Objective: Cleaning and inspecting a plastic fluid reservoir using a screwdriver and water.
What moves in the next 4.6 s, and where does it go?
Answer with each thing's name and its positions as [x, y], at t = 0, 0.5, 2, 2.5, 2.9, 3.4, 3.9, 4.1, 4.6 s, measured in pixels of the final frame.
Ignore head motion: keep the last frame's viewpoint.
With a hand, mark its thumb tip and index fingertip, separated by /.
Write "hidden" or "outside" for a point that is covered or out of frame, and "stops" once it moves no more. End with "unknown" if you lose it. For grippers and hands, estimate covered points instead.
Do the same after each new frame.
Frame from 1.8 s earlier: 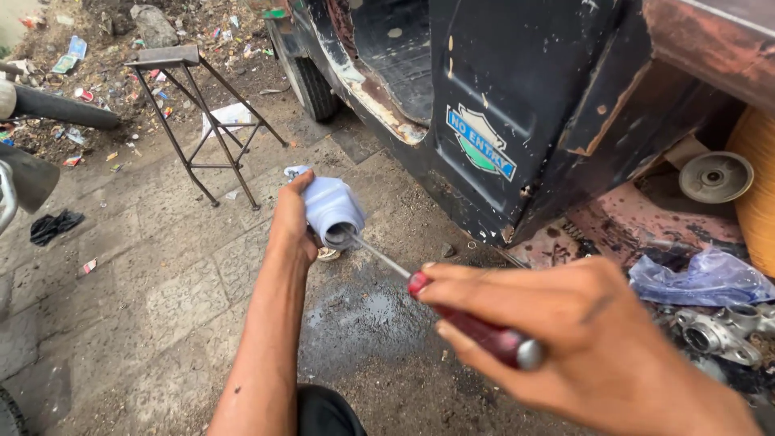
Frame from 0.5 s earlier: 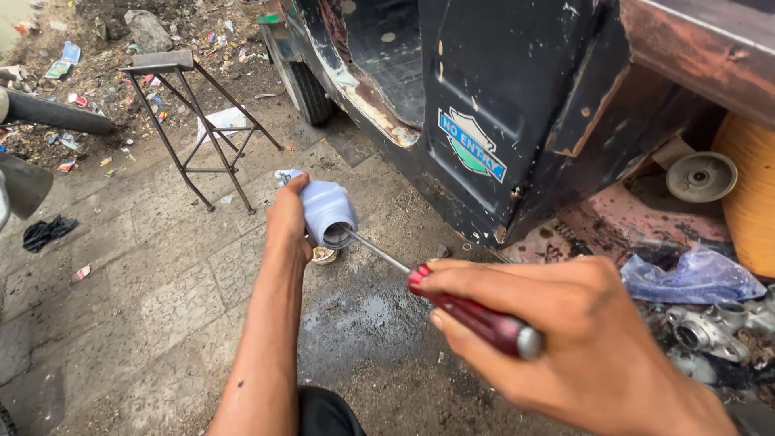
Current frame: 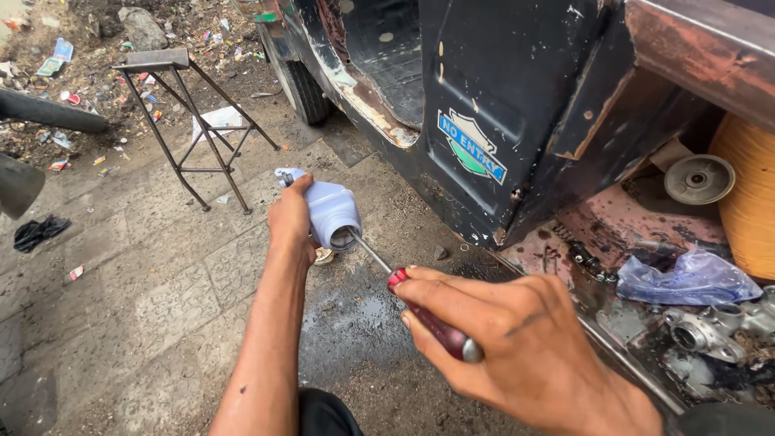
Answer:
white plastic fluid reservoir: [331, 211] [327, 205] [330, 211] [330, 209] [331, 207] [333, 209] [344, 206] [347, 210] [343, 204]
red-handled screwdriver: [406, 288] [424, 295] [404, 290] [387, 304] [408, 286] [413, 275] [418, 288] [409, 293] [441, 272]
left hand: [306, 177]/[313, 191] [302, 174]/[316, 185] [308, 176]/[319, 187] [304, 176]/[312, 191] [305, 176]/[314, 188] [308, 174]/[317, 187] [314, 172]/[325, 186] [316, 177]/[331, 190] [319, 175]/[333, 193]
right hand: [414, 325]/[404, 290] [430, 334]/[414, 287] [407, 324]/[397, 284] [405, 350]/[388, 311] [416, 323]/[405, 280] [415, 308]/[405, 273] [430, 327]/[417, 278] [424, 331]/[410, 283] [460, 297]/[459, 271]

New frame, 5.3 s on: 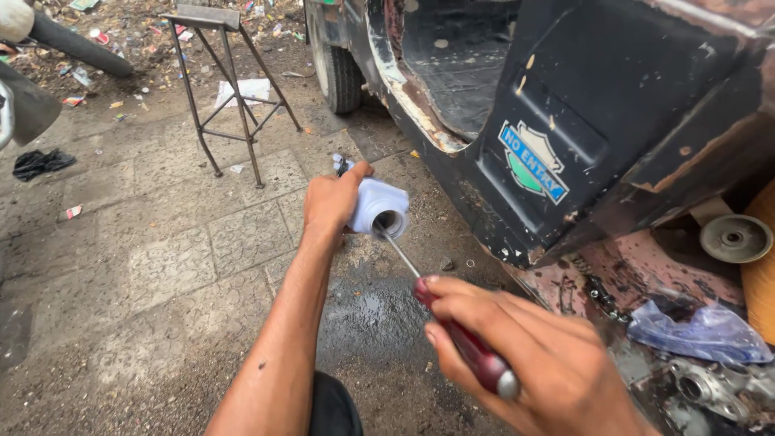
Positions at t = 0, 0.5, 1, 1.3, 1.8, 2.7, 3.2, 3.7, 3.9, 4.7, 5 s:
white plastic fluid reservoir: [379, 205] [377, 203] [368, 195] [356, 189] [371, 209] [373, 223] [383, 221] [378, 225] [382, 227] [373, 218] [378, 223]
red-handled screwdriver: [431, 296] [430, 294] [427, 288] [446, 296] [461, 302] [452, 317] [449, 311] [472, 321] [454, 310] [468, 327] [443, 319]
left hand: [366, 171]/[356, 196] [363, 168]/[363, 192] [360, 155]/[370, 171] [345, 151]/[360, 165] [363, 167]/[361, 186] [368, 183]/[353, 206] [376, 184]/[355, 203] [377, 188]/[353, 207] [380, 191]/[358, 211] [372, 183]/[360, 205] [377, 184]/[359, 205]
right hand: [436, 337]/[445, 301] [435, 335]/[444, 299] [429, 327]/[435, 279] [462, 331]/[460, 290] [470, 339]/[464, 293] [466, 357]/[452, 308] [471, 360]/[454, 310] [489, 362]/[475, 315] [481, 358]/[464, 311] [490, 370]/[476, 326] [457, 356]/[457, 322]

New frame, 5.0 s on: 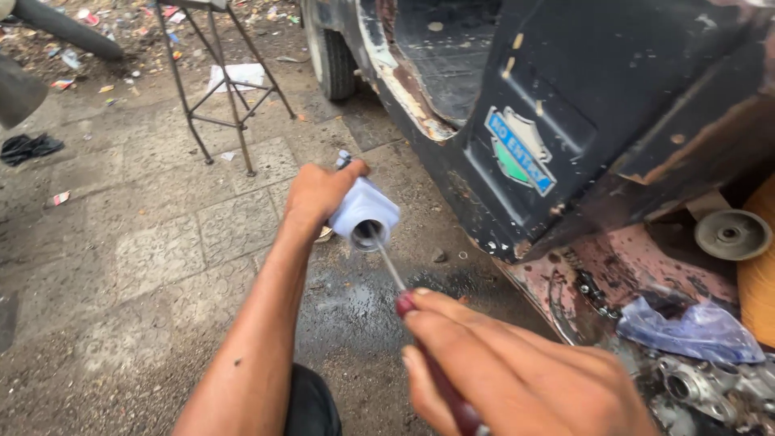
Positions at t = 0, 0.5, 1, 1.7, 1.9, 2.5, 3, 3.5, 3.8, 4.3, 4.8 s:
white plastic fluid reservoir: [363, 211] [353, 197] [329, 180] [327, 179] [326, 178] [327, 177] [330, 185] [334, 185] [337, 183] [325, 185] [352, 197]
red-handled screwdriver: [409, 310] [434, 273] [433, 275] [439, 273] [427, 297] [427, 296] [448, 288] [439, 284] [427, 280] [587, 257] [474, 284]
left hand: [362, 170]/[344, 192] [347, 160]/[345, 182] [318, 133]/[332, 156] [308, 128]/[324, 151] [308, 131]/[325, 152] [303, 131]/[316, 155] [309, 138]/[314, 167] [308, 134]/[316, 164] [310, 139]/[313, 170] [300, 141]/[305, 172] [333, 151]/[320, 169]
right hand: [422, 349]/[423, 314] [448, 319]/[442, 267] [454, 320]/[447, 261] [456, 325]/[445, 273] [448, 342]/[434, 288] [448, 350]/[437, 297] [468, 341]/[459, 281] [460, 319]/[454, 268] [442, 328]/[434, 278] [686, 253]/[668, 226] [503, 315]/[506, 282]

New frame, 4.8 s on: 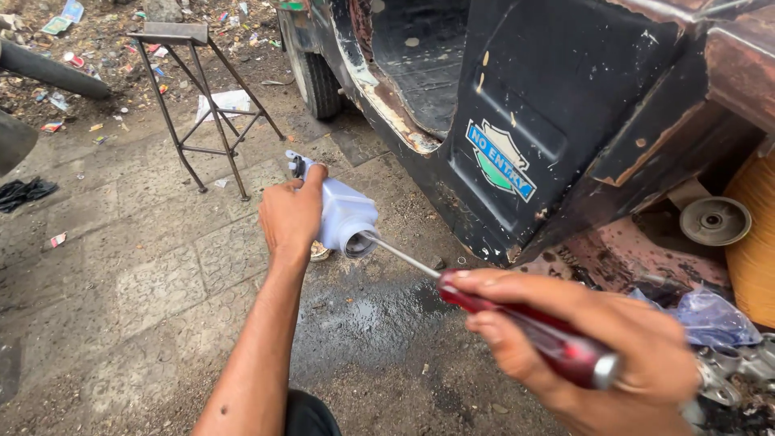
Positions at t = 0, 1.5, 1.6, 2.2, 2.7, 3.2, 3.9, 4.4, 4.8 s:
white plastic fluid reservoir: [344, 213] [353, 214] [351, 212] [325, 176] [342, 202] [372, 219] [373, 212] [378, 216] [383, 214]
red-handled screwdriver: [463, 292] [484, 279] [493, 277] [519, 284] [433, 306] [419, 300] [402, 293] [403, 349] [422, 309]
left hand: [321, 169]/[311, 188] [340, 172]/[320, 178] [338, 170]/[318, 176] [326, 144]/[285, 119] [309, 159]/[312, 179] [354, 175]/[326, 181] [346, 165]/[325, 175] [361, 167]/[332, 176] [353, 166]/[331, 175]
right hand: [492, 321]/[493, 287] [523, 255]/[515, 243] [552, 250]/[545, 237] [562, 259]/[563, 254] [404, 300]/[387, 258] [399, 304]/[409, 273] [378, 290]/[386, 261] [372, 303]/[380, 266] [385, 278]/[383, 261]

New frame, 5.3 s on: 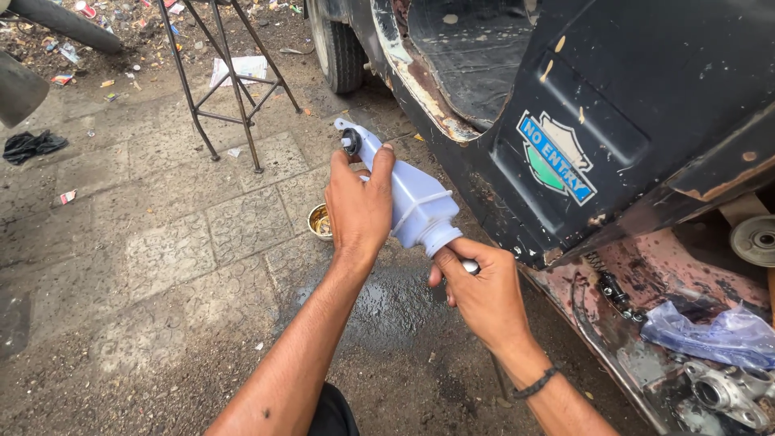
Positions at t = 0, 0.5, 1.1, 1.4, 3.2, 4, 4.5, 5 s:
white plastic fluid reservoir: [415, 201] [400, 196] [367, 199] [383, 205] hidden [362, 168] [347, 210] [361, 220]
red-handled screwdriver: [477, 291] [470, 296] [636, 359] [747, 384] outside outside stops
bluish plastic water pouch: [710, 334] [710, 334] [710, 334] [710, 334] [710, 334] [639, 360] [584, 381] [494, 282]
small black rag scrap: [429, 251] [421, 247] [545, 317] [649, 306] [585, 294] stops
left hand: [387, 148]/[361, 156] [368, 148]/[350, 160] [347, 153]/[331, 167] [368, 160]/[343, 170] unknown
right hand: [433, 249]/[423, 257] [425, 264]/[423, 249] [570, 305]/[565, 294] [691, 306]/[680, 301] outside unknown

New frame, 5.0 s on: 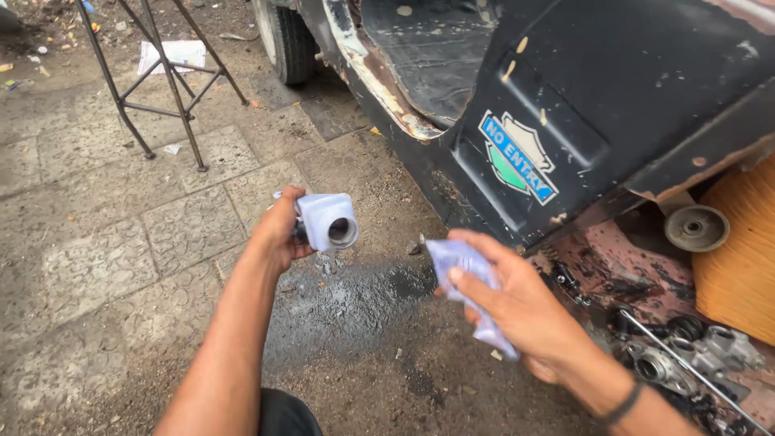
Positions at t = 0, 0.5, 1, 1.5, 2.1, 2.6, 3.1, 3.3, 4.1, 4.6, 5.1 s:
white plastic fluid reservoir: [325, 220] [344, 235] hidden hidden [346, 245] [344, 243] [344, 243] [344, 243] [357, 248] [330, 202] [327, 169]
bluish plastic water pouch: [469, 285] [445, 280] [398, 275] [377, 289] [459, 288] [459, 282] [472, 281] [480, 280] [470, 287] [471, 265] [479, 259]
left hand: [301, 192]/[319, 208] [324, 203]/[323, 227] [508, 238]/[494, 260] [534, 212]/[520, 234] [331, 206]/[328, 236] [334, 211]/[345, 238] [338, 211]/[350, 240] [343, 211]/[357, 242] [356, 210]/[359, 239] [320, 159]/[300, 170] [341, 150]/[304, 148]
right hand: [451, 280]/[445, 243] [423, 282]/[446, 263] [397, 290]/[415, 268] outside [424, 289]/[463, 298] [429, 275]/[471, 307] [446, 268]/[479, 308] [457, 264]/[485, 307] [449, 266]/[472, 311] [495, 256]/[475, 230] [494, 236]/[474, 225]

